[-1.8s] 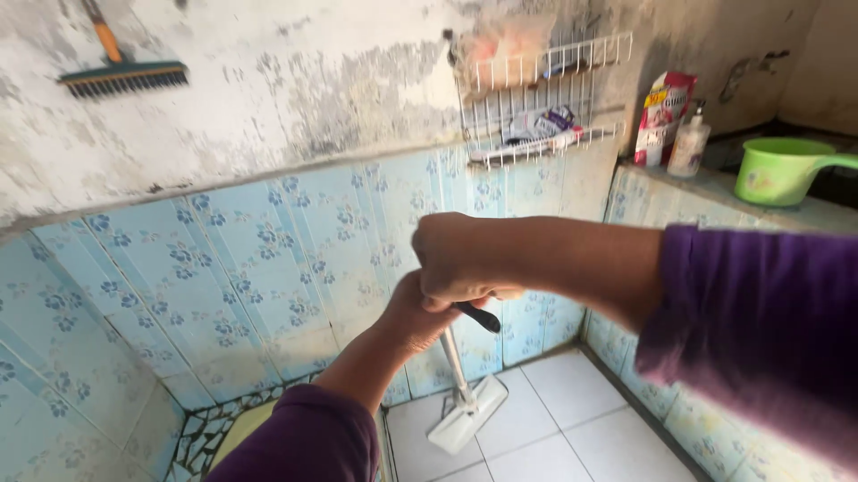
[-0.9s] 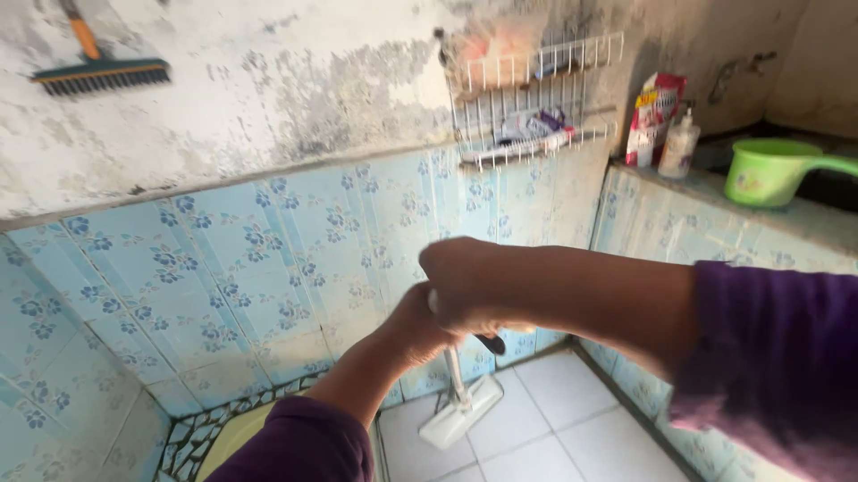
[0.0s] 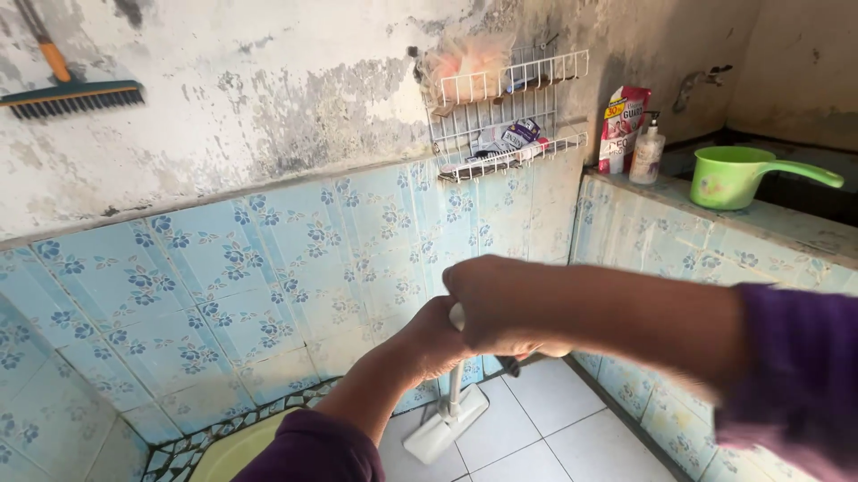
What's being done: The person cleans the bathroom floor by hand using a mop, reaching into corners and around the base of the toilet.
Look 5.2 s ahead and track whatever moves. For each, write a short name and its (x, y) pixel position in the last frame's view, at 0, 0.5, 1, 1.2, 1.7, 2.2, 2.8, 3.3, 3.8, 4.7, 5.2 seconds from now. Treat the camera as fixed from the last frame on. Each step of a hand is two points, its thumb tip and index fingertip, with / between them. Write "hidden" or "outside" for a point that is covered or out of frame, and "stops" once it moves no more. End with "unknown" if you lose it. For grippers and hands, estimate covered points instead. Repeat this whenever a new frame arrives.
white flat spray mop: (456, 383) (475, 365) (487, 408) (481, 393) (491, 410) (457, 410) (503, 410) (412, 388) (404, 407) (423, 391) (428, 395)
left hand: (501, 347)/(490, 327) (507, 321)/(503, 303) (524, 384)/(521, 355) (513, 359)/(518, 331) (532, 356)/(523, 326) (515, 365)/(517, 351) (500, 366)/(500, 346) (465, 319)/(465, 307) (461, 353)/(453, 333) (479, 339)/(474, 326) (468, 361)/(470, 334)
right hand: (474, 332)/(465, 316) (490, 293)/(488, 279) (513, 377)/(506, 344) (516, 327)/(516, 318) (512, 354)/(509, 344) (502, 347)/(501, 332) (500, 380)/(491, 366) (432, 337)/(434, 332) (420, 353)/(429, 339) (458, 323)/(464, 324) (441, 359)/(440, 353)

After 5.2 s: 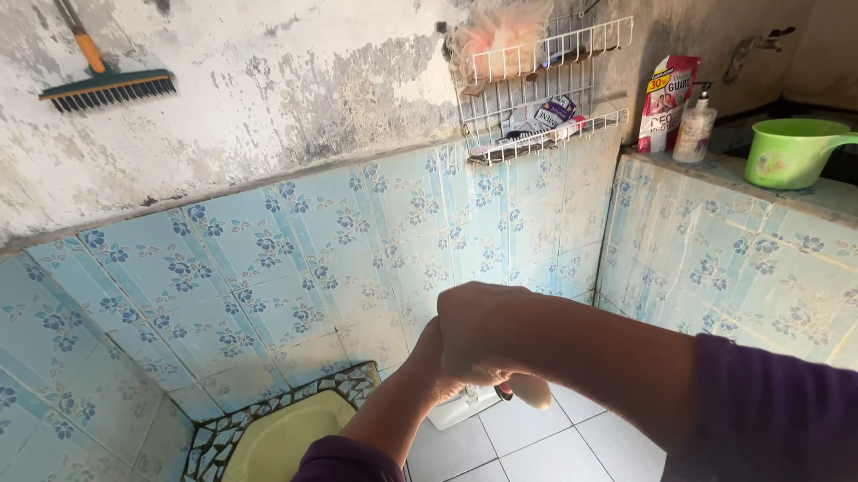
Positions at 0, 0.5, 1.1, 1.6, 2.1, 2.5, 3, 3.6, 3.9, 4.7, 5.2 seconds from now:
white flat spray mop: (472, 398) (509, 405) (481, 421) (507, 412) (578, 414) (513, 422) (485, 410) (466, 379) (493, 375) (498, 403) (507, 369)
left hand: (513, 362)/(513, 332) (586, 344)/(569, 332) (528, 379)/(522, 350) (605, 328)/(590, 317) (583, 373)/(567, 345) (556, 322)/(529, 305) (550, 347)/(537, 329) (509, 310)/(501, 301) (553, 302)/(536, 307) (546, 348)/(533, 337) (552, 296)/(542, 291)
right hand: (488, 362)/(486, 354) (555, 332)/(561, 333) (490, 395)/(498, 382) (585, 321)/(571, 319) (575, 382)/(558, 365) (538, 334)/(534, 334) (541, 351)/(540, 334) (478, 311)/(475, 308) (530, 288)/(532, 292) (538, 352)/(530, 340) (535, 298)/(531, 277)

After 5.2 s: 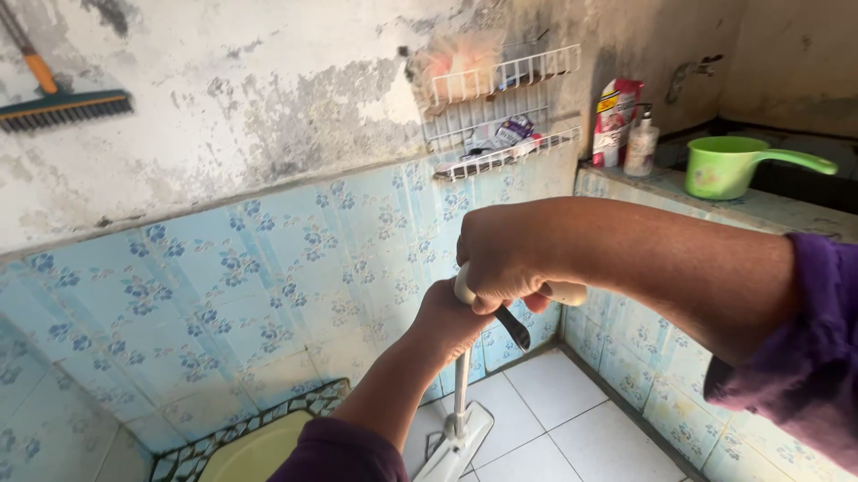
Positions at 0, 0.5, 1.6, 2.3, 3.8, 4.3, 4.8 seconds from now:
white flat spray mop: (461, 378) (430, 396) (447, 389) (460, 404) (472, 363) (505, 388) (522, 386)
left hand: (506, 305)/(498, 300) (463, 334)/(463, 337) (482, 331)/(485, 329) (495, 368)/(485, 351) (519, 321)/(520, 310) (499, 339)/(484, 315) (513, 331)/(497, 318)
right hand: (478, 309)/(478, 288) (435, 334)/(439, 329) (447, 322)/(472, 309) (477, 366)/(473, 357) (497, 297)/(501, 290) (476, 355)/(473, 342) (491, 351)/(480, 335)

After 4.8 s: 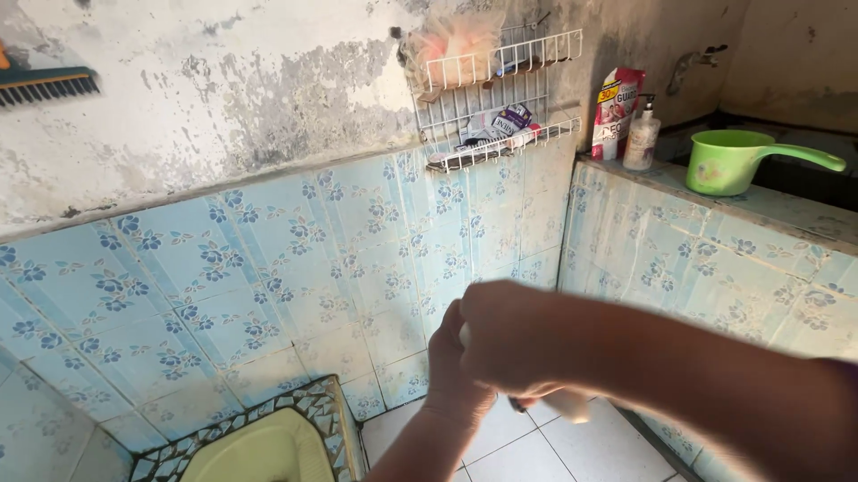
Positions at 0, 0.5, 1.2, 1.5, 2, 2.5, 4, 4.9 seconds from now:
white flat spray mop: (520, 403) (566, 453) (508, 422) (503, 394) (416, 432) (428, 423) (625, 364) (673, 410)
left hand: (510, 338)/(492, 323) (567, 397)/(548, 355) (508, 362)/(504, 343) (516, 371)/(510, 325) (441, 375)/(430, 351) (473, 375)/(461, 356) (645, 384)/(618, 353) (688, 420)/(673, 397)
right hand: (487, 369)/(474, 348) (536, 375)/(552, 403) (493, 395)/(486, 367) (484, 403)/(460, 373) (425, 415)/(427, 391) (426, 366)/(437, 360) (724, 406)/(657, 378) (796, 467)/(700, 387)

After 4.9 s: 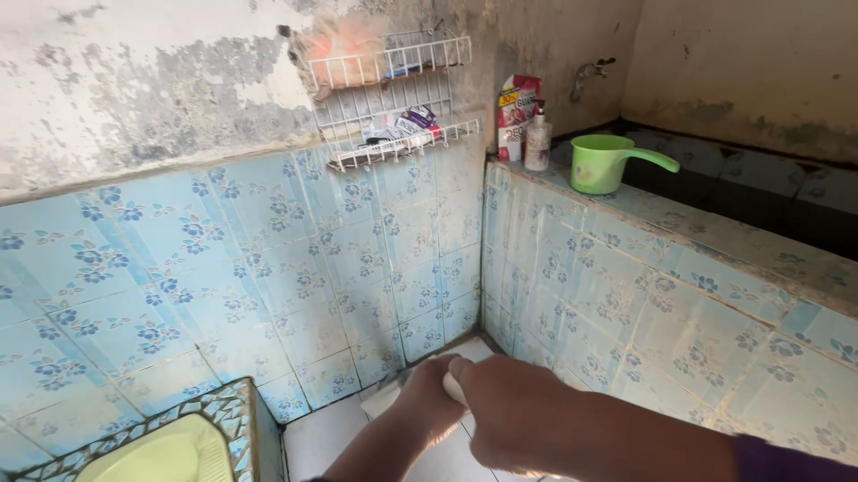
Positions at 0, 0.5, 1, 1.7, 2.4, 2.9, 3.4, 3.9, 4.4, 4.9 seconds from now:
white flat spray mop: (454, 388) (349, 422) (248, 445) (235, 396) (248, 375) (198, 413) (222, 400) (179, 415) (186, 408) (127, 424)
left hand: (483, 397)/(479, 378) (414, 375)/(413, 347) (306, 390)/(311, 363) (243, 307)/(265, 298) (295, 330)/(298, 307) (257, 368)/(267, 343) (269, 351)/(275, 333) (230, 382)/(248, 355) (238, 360)/(253, 342) (194, 386)/(225, 355)
right hand: (504, 429)/(463, 365) (366, 371)/(354, 374) (238, 415)/(254, 390) (188, 351)/(205, 344) (222, 338)/(241, 312) (185, 374)/(201, 352) (171, 371)/(196, 346) (138, 389)/(174, 386) (149, 369)/(174, 361) (100, 386)/(125, 383)

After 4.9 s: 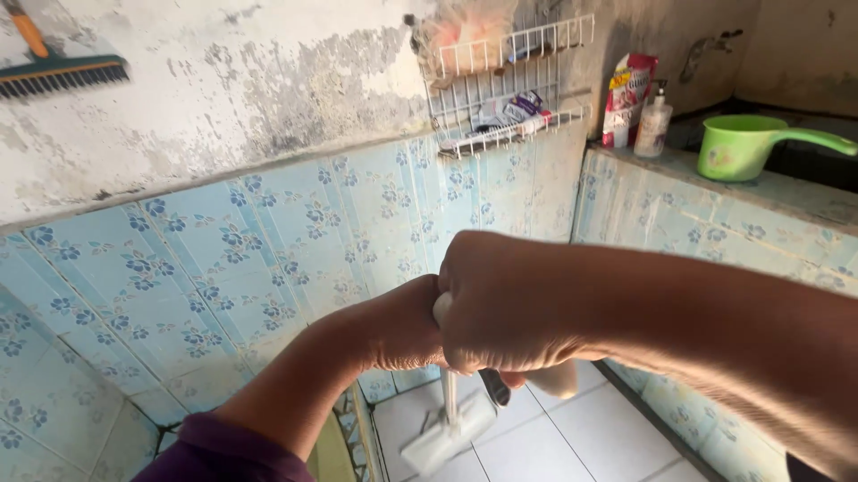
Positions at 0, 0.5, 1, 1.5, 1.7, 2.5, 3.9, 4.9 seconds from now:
white flat spray mop: (449, 394) (380, 390) (388, 407) (421, 350) (449, 356) (462, 368) (410, 374) (404, 348)
left hand: (475, 362)/(486, 334) (424, 347)/(425, 332) (434, 398)/(451, 369) (464, 351)/(453, 334) (488, 372)/(482, 335) (490, 291)/(479, 276) (437, 306)/(437, 280) (438, 283)/(438, 260)
right hand: (470, 355)/(477, 354) (408, 358)/(417, 360) (447, 384)/(433, 381) (444, 381)/(444, 379) (465, 396)/(460, 374) (473, 306)/(472, 301) (405, 306)/(410, 290) (393, 286)/(400, 279)

